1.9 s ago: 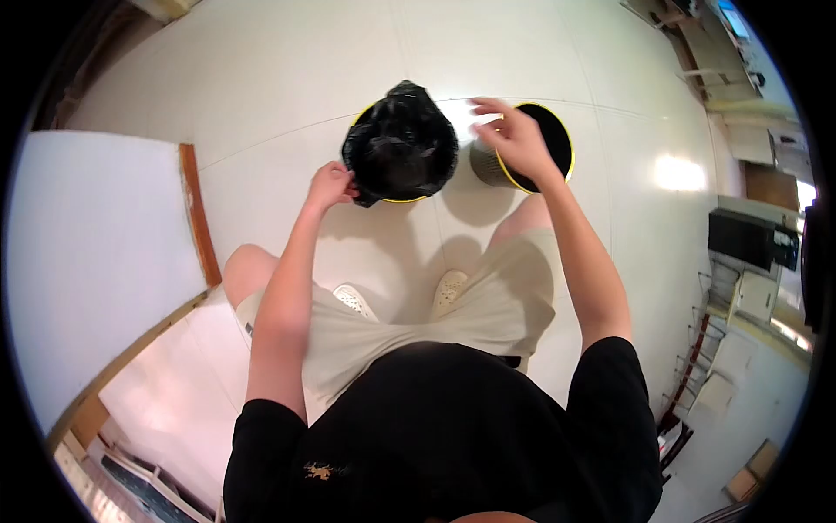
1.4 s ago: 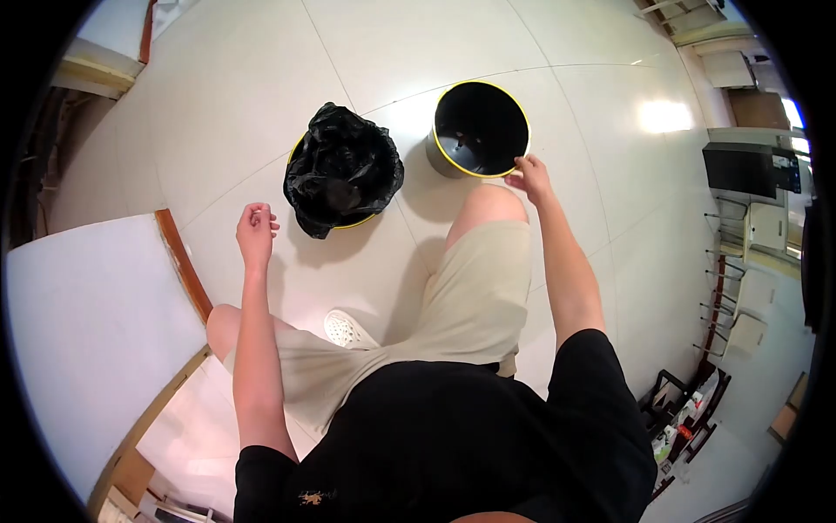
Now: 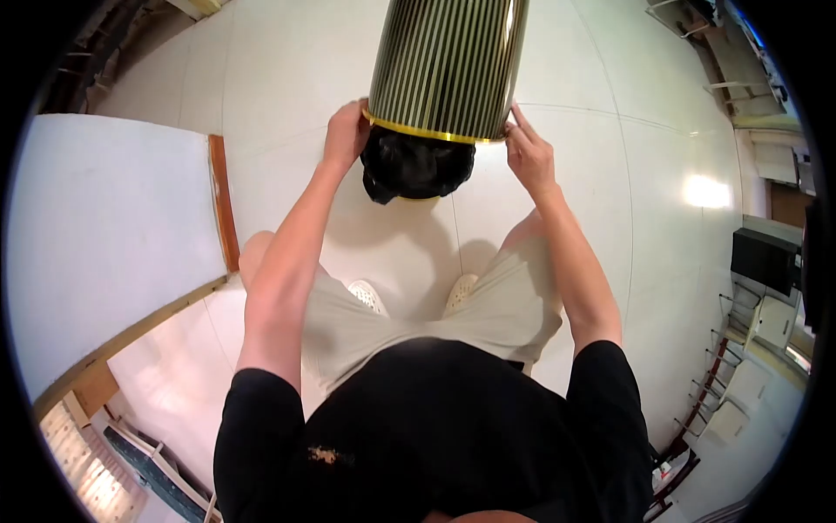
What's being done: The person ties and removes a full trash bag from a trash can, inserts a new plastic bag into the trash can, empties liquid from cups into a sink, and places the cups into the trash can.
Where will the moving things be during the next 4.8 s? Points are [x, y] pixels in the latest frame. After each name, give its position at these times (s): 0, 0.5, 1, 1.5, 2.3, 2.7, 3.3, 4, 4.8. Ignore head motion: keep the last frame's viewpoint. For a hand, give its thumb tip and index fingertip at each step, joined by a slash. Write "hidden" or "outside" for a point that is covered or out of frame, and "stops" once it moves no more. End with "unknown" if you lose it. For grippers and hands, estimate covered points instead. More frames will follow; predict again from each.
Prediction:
trash can lined with black bag: [417, 163] [417, 163] [417, 163] [417, 163] [412, 148] [437, 136] [747, 399] outside outside
striped trash can with yellow rim: [447, 65] [444, 45] [437, 61] [431, 68] [300, 126] stops
left hand: [367, 107]/[374, 95] [371, 54]/[366, 61] [361, 114]/[364, 94] [366, 139]/[369, 123] [294, 158]/[297, 159] [325, 193]/[330, 198] [535, 471]/[496, 436] [735, 416]/[733, 406] [691, 490]/[692, 485]
right hand: [513, 130]/[515, 133] [515, 63]/[520, 64] [513, 112]/[513, 100] [511, 125]/[507, 112] [463, 147]/[471, 155] [493, 168]/[499, 179] [691, 456]/[680, 464] outside outside

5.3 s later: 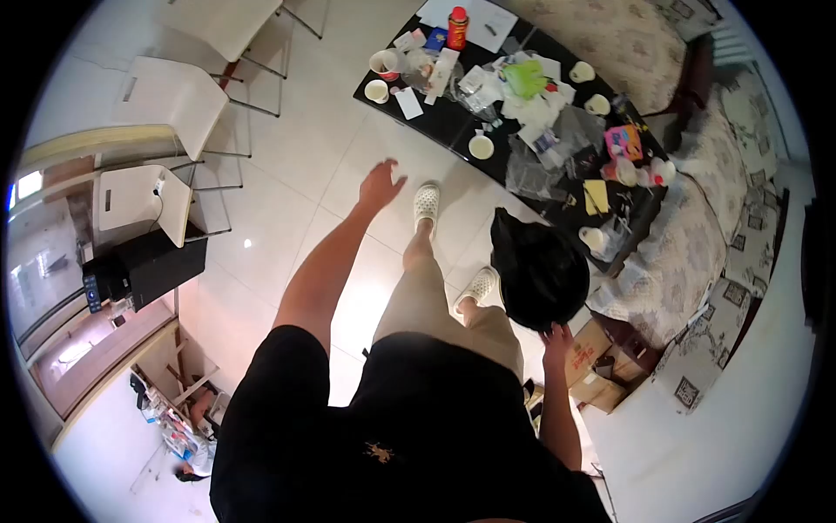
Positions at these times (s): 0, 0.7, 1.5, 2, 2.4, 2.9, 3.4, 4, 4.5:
trash can lined with black bag: [539, 272] [509, 244] [541, 256] [560, 262] [571, 265] [584, 314] [610, 336] [630, 328] [665, 305]
white paper cup: [376, 92] [382, 108] [556, 264] stops
white paper cup: [581, 72] [581, 72] [581, 72] [583, 76] [610, 105] [604, 104] [687, 167] [662, 165] [672, 299]
white paper cup: [597, 105] [597, 105] [597, 105] [597, 105] [615, 108] [611, 108] [692, 173] [670, 174] [687, 305]
white paper cup: [665, 170] [665, 170] [665, 170] [665, 170] [665, 170] [665, 170] [665, 170] [671, 177] [700, 310]
left hand: [405, 180]/[394, 164] [389, 106]/[379, 90] [590, 137]/[590, 117] [586, 82]/[599, 71] [614, 105]/[626, 99] [612, 113]/[624, 104] [693, 178]/[702, 169] [669, 178]/[676, 172] [698, 306]/[707, 299]
right hand: [554, 323]/[554, 319] [528, 273]/[528, 269] [553, 303]/[553, 302] [567, 303]/[568, 299] [572, 307]/[572, 304] [575, 356]/[576, 353] [595, 373]/[595, 370] [624, 361]/[623, 359] [657, 331]/[655, 334]

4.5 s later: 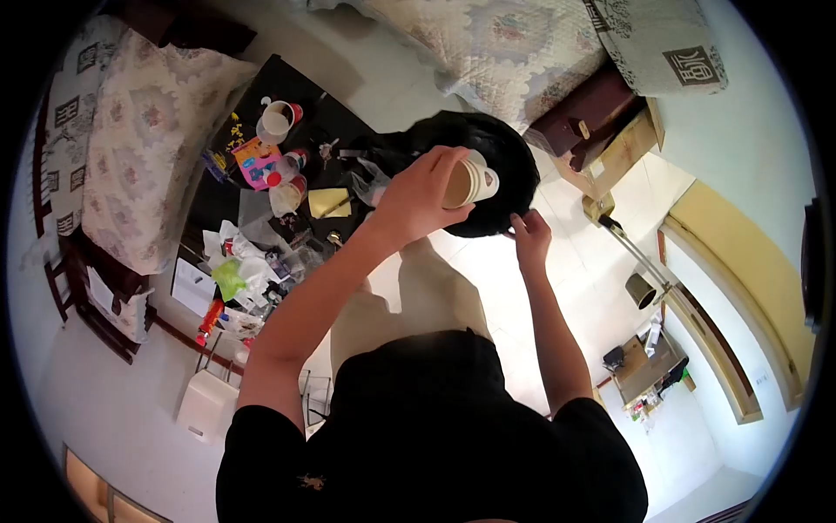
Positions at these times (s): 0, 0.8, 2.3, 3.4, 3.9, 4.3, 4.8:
trash can lined with black bag: [483, 163] [408, 252] [432, 317] [358, 433] [374, 416] [380, 396] [384, 390]
white paper cup: [461, 183] [371, 315] [385, 394] stops
white paper cup: [294, 315] [294, 315] [304, 392] [423, 479] [429, 469] [414, 446] [412, 454]
left hand: [465, 204]/[465, 151] [395, 359]/[382, 341] [313, 399]/[293, 400] [425, 483]/[419, 488] [427, 471]/[426, 476] [414, 447]/[410, 452] [415, 457]/[404, 460]
right hand: [512, 214]/[515, 222] [444, 318]/[444, 325] [465, 359]/[466, 360] [368, 446]/[367, 443] [375, 425]/[375, 423] [380, 403]/[380, 402] [392, 422]/[392, 418]

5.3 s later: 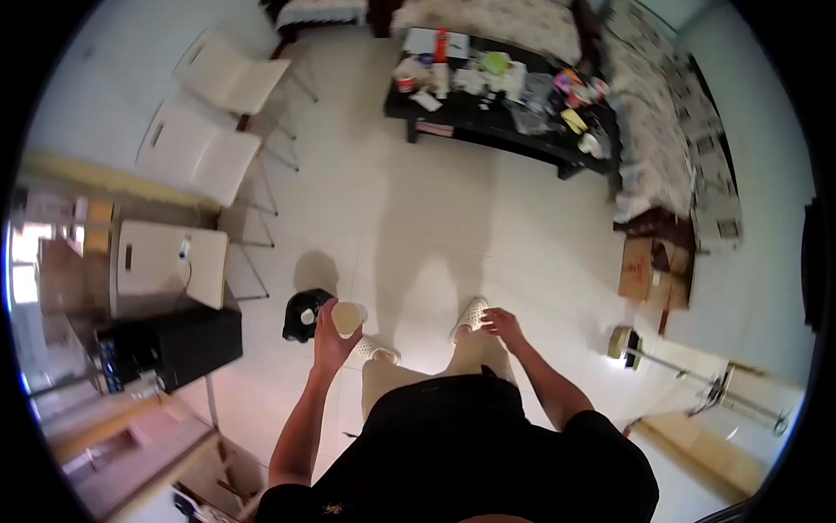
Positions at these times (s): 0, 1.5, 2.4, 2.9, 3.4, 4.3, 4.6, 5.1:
white paper cup: [347, 318] [590, 114] [578, 171] [468, 436] outside [170, 501] [142, 481] [98, 428]
white paper cup: [588, 143] [588, 143] [592, 126] [490, 253] [283, 428] [152, 455] [123, 445] [93, 397]
left hand: [357, 328]/[335, 300] [594, 124]/[584, 104] [585, 175]/[566, 163] [481, 428]/[448, 445] outside [171, 499]/[168, 503] [142, 478]/[141, 482] [100, 428]/[97, 428]
right hand: [488, 312]/[482, 313] [592, 143]/[594, 128] [600, 128]/[592, 107] [503, 271]/[485, 247] [288, 444]/[264, 438] [153, 465]/[143, 457] [122, 452]/[115, 446] [92, 404]/[87, 396]

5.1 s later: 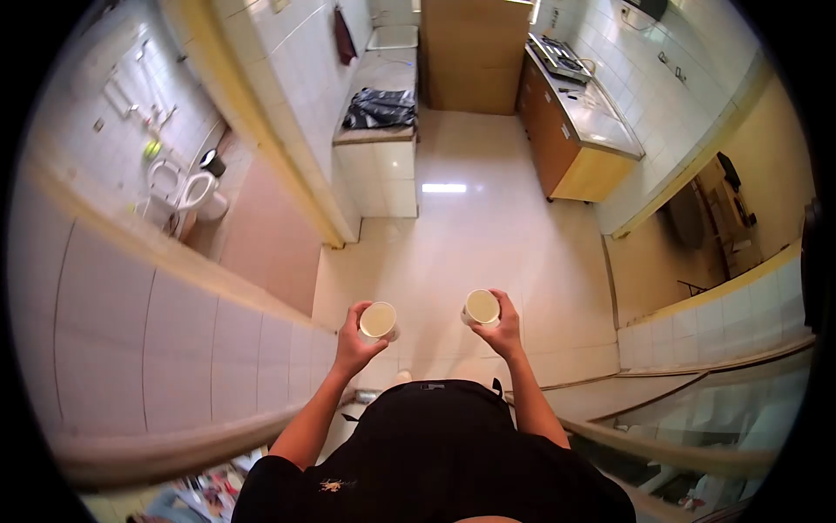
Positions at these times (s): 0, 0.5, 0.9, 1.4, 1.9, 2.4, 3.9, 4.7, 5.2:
white paper cup: [379, 322] [438, 135] [445, 70] [429, 33] [397, 28] [384, 29] [386, 20] [407, 20] [451, 44]
white paper cup: [479, 309] [524, 147] [513, 81] [492, 44] [465, 19] [442, 13] [399, 18] [416, 22] [453, 43]
left hand: [387, 339]/[370, 307] [442, 139]/[431, 126] [449, 74]/[441, 66] [434, 35]/[425, 32] [402, 29]/[392, 26] [386, 30]/[384, 27] [389, 22]/[382, 19] [411, 19]/[402, 21] [464, 37]/[456, 41]
right hand: [473, 323]/[489, 295] [518, 152]/[526, 139] [509, 85]/[516, 78] [489, 46]/[494, 42] [465, 21]/[464, 16] [442, 14]/[441, 12] [402, 17]/[399, 16] [421, 23]/[414, 21] [458, 44]/[447, 42]

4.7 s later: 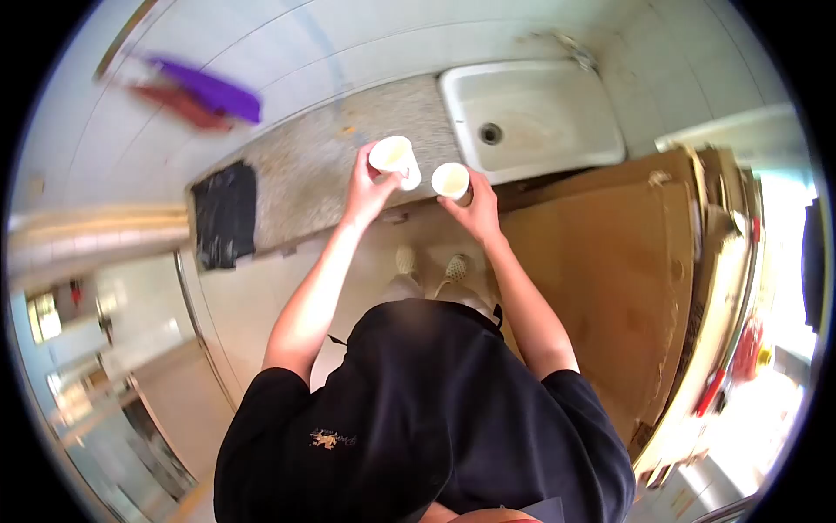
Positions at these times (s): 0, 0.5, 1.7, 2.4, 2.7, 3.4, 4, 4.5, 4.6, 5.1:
trash can lined with black bag: hidden hidden hidden [173, 395] [173, 395] [173, 395] [173, 395] [168, 398] [165, 401] [152, 430]
white paper cup: [395, 160] [175, 388] [88, 348] [75, 344] [81, 369] [115, 412] [150, 419] [154, 426] stops
white paper cup: [452, 183] [181, 385] [90, 345] [76, 343] [82, 368] [116, 411] [150, 418] [154, 424] stops
left hand: [402, 171]/[383, 145] [231, 365]/[197, 349] [133, 363]/[134, 364] [99, 352]/[101, 353] [97, 363]/[99, 369] [123, 402]/[127, 411] [157, 405]/[162, 413] [150, 395]/[155, 398] [147, 397]/[151, 400] [150, 438]/[152, 440]
right hand: [445, 200]/[461, 170] [233, 348]/[219, 328] [110, 328]/[106, 321] [89, 333]/[88, 331] [92, 358]/[91, 360] [113, 392]/[115, 395] [153, 395]/[155, 394] [160, 401]/[160, 400] [157, 404]/[156, 403] [142, 428]/[142, 426]

